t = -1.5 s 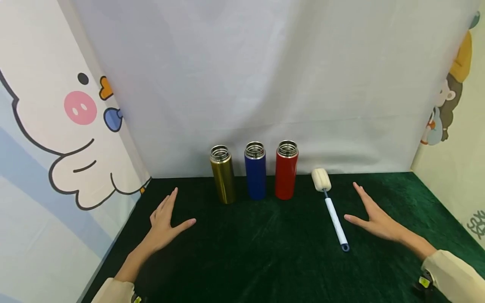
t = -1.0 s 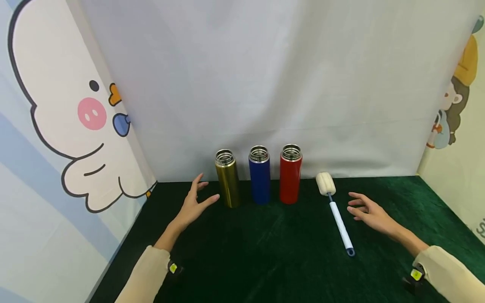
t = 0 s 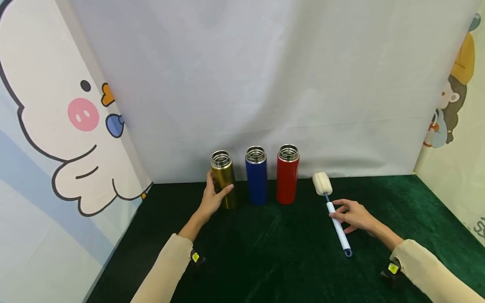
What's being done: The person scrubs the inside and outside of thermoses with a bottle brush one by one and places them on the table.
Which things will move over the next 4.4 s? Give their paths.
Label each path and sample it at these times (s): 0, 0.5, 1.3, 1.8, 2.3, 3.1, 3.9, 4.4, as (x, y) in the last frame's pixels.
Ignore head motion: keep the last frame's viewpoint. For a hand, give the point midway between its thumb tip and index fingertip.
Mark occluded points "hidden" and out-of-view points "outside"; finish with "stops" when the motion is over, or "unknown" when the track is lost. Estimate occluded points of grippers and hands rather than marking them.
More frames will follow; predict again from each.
gold thermos: (224, 181) (233, 195) (264, 221) (268, 225) (270, 230) (270, 231) (269, 228) (269, 224)
sponge bottle brush with light blue handle: (333, 212) (334, 212) (339, 208) (344, 195) (347, 187) (342, 181) (369, 175) (368, 170)
left hand: (222, 175) (230, 187) (259, 210) (262, 213) (265, 218) (265, 221) (265, 218) (265, 213)
right hand: (324, 206) (324, 209) (331, 204) (334, 192) (337, 183) (333, 177) (351, 167) (356, 164)

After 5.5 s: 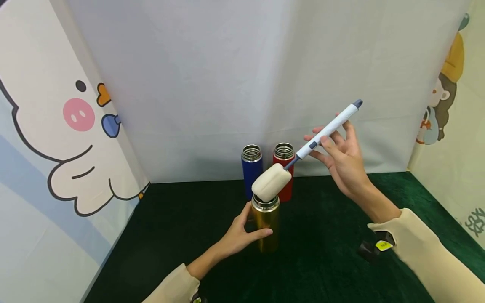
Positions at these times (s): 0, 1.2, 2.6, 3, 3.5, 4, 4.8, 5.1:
sponge bottle brush with light blue handle: (308, 149) (271, 151) (270, 174) (267, 195) (266, 198) (266, 198) (270, 180) (268, 178)
right hand: (322, 125) (268, 131) (264, 159) (261, 182) (262, 182) (262, 182) (265, 158) (263, 155)

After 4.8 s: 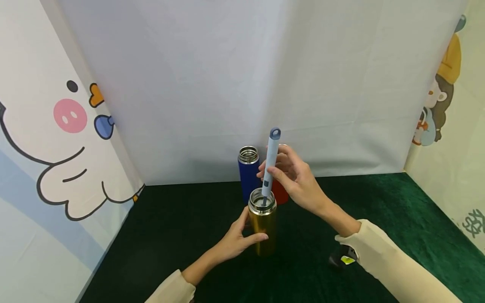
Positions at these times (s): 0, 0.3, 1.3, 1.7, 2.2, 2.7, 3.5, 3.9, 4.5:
gold thermos: (263, 224) (263, 225) (263, 224) (263, 224) (263, 225) (263, 225) (260, 211) (261, 215) (260, 216)
sponge bottle brush with light blue handle: (268, 183) (265, 181) (272, 169) (270, 175) (262, 201) (266, 201) (279, 194) (290, 190) (304, 184)
right hand: (262, 160) (260, 157) (272, 143) (270, 149) (256, 182) (257, 188) (283, 172) (298, 170) (315, 162)

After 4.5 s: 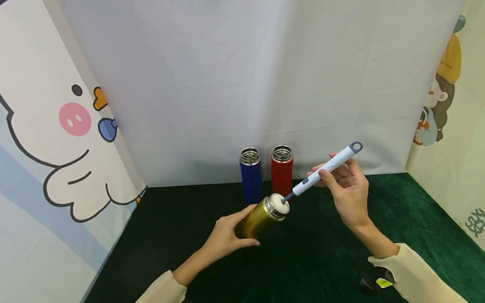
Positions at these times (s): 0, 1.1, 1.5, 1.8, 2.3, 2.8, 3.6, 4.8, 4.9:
sponge bottle brush with light blue handle: (305, 184) (306, 182) (303, 187) (282, 202) (286, 198) (305, 185) (318, 179) (304, 184) (303, 184)
right hand: (316, 163) (324, 153) (319, 160) (292, 181) (293, 175) (317, 157) (335, 155) (317, 160) (317, 161)

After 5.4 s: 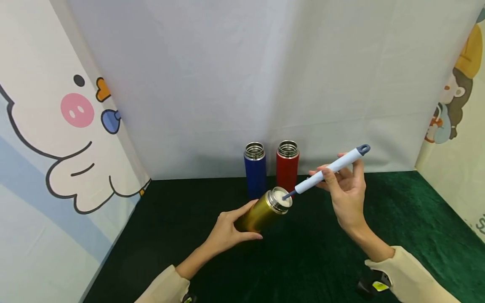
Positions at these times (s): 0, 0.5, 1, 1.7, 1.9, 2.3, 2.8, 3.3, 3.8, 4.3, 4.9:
sponge bottle brush with light blue handle: (308, 183) (287, 199) (286, 195) (306, 182) (314, 177) (331, 172) (374, 159) (346, 177) (334, 169) (344, 164) (352, 180)
right hand: (323, 160) (298, 178) (290, 176) (317, 156) (327, 151) (346, 146) (392, 133) (357, 149) (355, 150) (364, 150) (367, 157)

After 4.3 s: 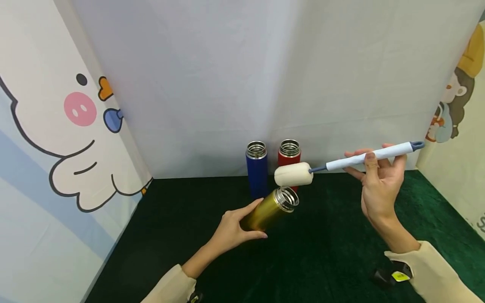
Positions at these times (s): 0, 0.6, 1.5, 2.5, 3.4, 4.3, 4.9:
gold thermos: (269, 210) (267, 207) (260, 205) (265, 221) (259, 219) (268, 226) (259, 220)
sponge bottle brush with light blue handle: (346, 163) (354, 179) (349, 179) (319, 187) (322, 220) (312, 194) (318, 214)
left hand: (261, 213) (259, 211) (255, 208) (257, 211) (251, 206) (256, 208) (249, 206)
right hand: (365, 149) (369, 155) (367, 161) (335, 179) (330, 194) (325, 184) (336, 198)

